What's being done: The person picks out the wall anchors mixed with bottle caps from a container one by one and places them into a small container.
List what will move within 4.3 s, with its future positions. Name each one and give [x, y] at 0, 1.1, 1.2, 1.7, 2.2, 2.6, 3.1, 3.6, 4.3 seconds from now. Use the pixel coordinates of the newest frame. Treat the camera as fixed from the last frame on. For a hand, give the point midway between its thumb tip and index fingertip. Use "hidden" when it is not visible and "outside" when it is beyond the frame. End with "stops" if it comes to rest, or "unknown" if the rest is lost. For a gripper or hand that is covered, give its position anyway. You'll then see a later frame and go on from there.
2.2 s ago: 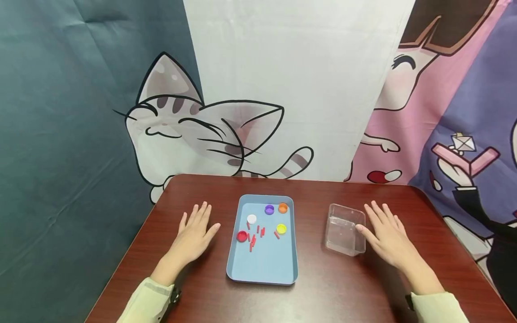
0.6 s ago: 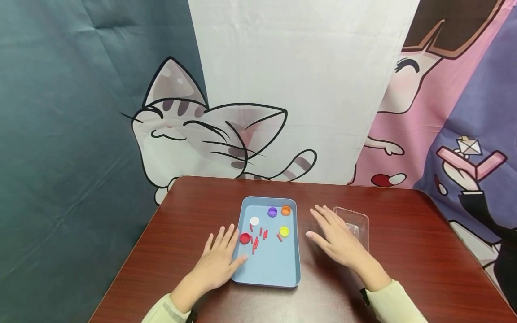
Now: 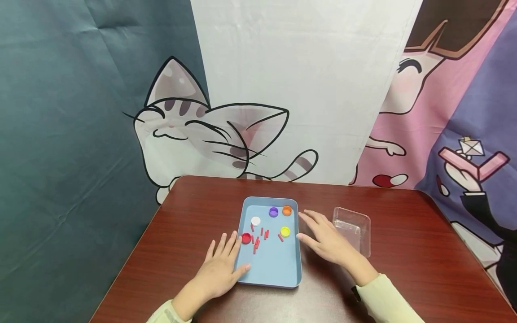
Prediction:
right hand: [298, 226] [284, 237] [283, 239] [281, 242] [279, 242] [278, 242] [279, 242] [281, 241] [285, 235]

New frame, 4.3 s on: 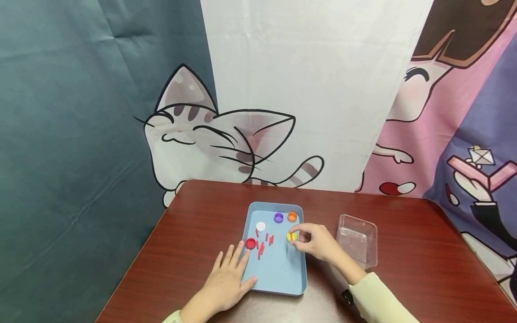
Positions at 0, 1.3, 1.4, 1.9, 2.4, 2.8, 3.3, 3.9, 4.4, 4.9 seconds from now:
red wall anchor: [292, 237] [323, 228] [327, 228] [344, 225] [349, 225] [351, 226] [343, 236] stops
right hand: [291, 241] [324, 233] [328, 232] [343, 229] [349, 229] [351, 230] [354, 228] [339, 226] [322, 229] [308, 231]

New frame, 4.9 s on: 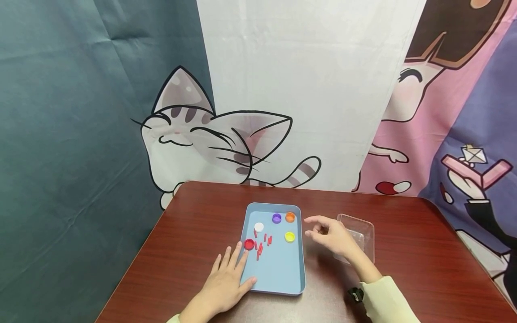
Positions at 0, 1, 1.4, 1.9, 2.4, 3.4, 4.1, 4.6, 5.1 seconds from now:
right hand: [306, 230] [282, 237] [276, 239] [271, 243] [270, 244] [269, 243] [272, 240] stops

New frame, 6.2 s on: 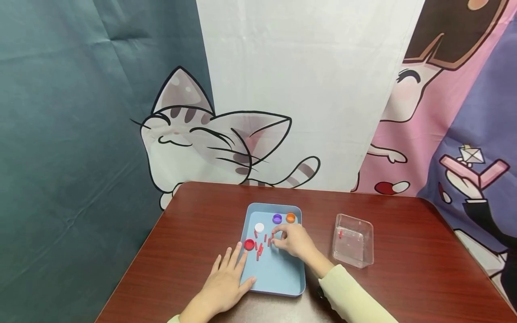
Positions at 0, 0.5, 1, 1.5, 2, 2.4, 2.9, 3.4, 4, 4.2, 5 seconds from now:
red wall anchor: [273, 236] [278, 234] [294, 232] [320, 229] [342, 229] [350, 231] [355, 230] [348, 241] stops
right hand: [272, 240] [277, 238] [294, 236] [320, 234] [341, 233] [350, 235] [355, 234] [350, 233] [325, 235] [319, 236] [297, 239]

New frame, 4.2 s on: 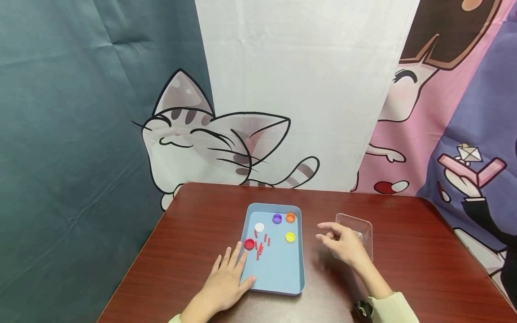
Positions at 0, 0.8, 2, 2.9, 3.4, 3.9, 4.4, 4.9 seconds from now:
right hand: [318, 235] [296, 238] [269, 243] [267, 246] [267, 246] [267, 245] [269, 245] [272, 243]

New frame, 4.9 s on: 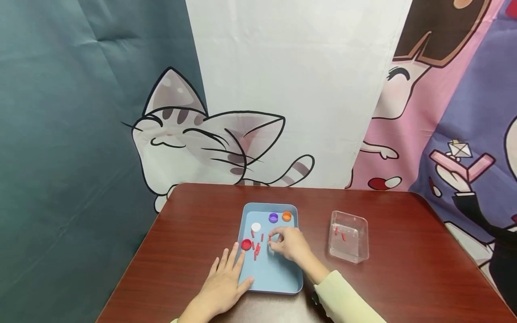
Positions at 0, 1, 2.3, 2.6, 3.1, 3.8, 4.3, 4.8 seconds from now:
red wall anchor: [270, 239] [291, 234] [332, 226] [343, 225] [352, 227] [354, 235] [340, 250] [340, 250]
right hand: [269, 243] [291, 238] [331, 230] [342, 229] [351, 230] [356, 229] [347, 229] [332, 228]

